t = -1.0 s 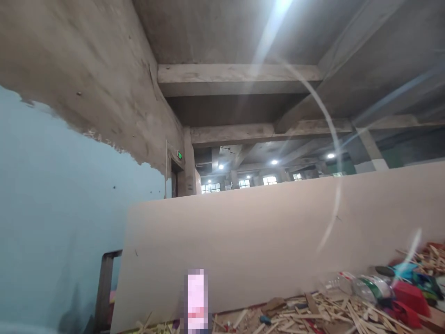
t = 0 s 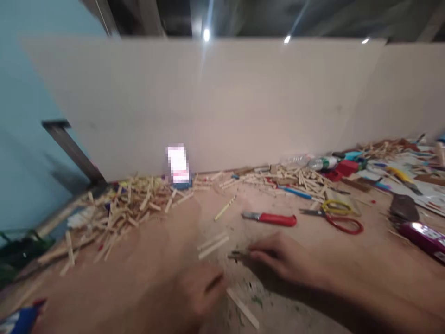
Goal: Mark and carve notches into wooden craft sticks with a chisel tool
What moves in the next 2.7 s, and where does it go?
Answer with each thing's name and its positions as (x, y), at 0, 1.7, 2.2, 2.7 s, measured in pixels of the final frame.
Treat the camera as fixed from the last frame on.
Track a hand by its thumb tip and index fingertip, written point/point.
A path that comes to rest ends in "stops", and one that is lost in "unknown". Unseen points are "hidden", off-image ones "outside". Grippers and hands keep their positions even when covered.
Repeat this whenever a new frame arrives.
wooden-handled carving chisel: (245, 256) hidden hidden (239, 286)
wooden craft stick: (243, 307) (225, 307) (227, 307) (230, 309)
left hand: (230, 305)/(228, 281) (235, 311)/(221, 280) (238, 313)/(225, 274) (242, 328)/(226, 279)

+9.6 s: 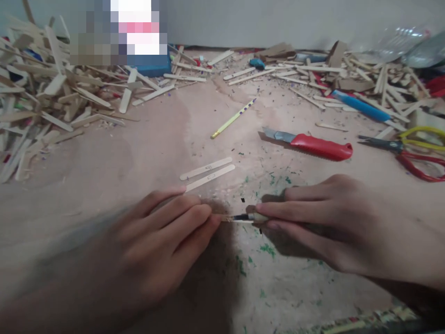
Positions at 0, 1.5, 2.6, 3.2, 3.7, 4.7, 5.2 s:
wooden craft stick: (231, 219) (226, 219) (223, 219) stops
left hand: (200, 231)/(218, 226) (211, 226)/(211, 237) (208, 231)/(213, 232) (209, 232)/(216, 231) (207, 232)/(212, 231) (209, 233)/(209, 243) (208, 232)/(208, 245)
right hand: (268, 220)/(253, 223) (265, 217)/(240, 221) (261, 221)/(245, 219) (259, 222)/(241, 220) unknown

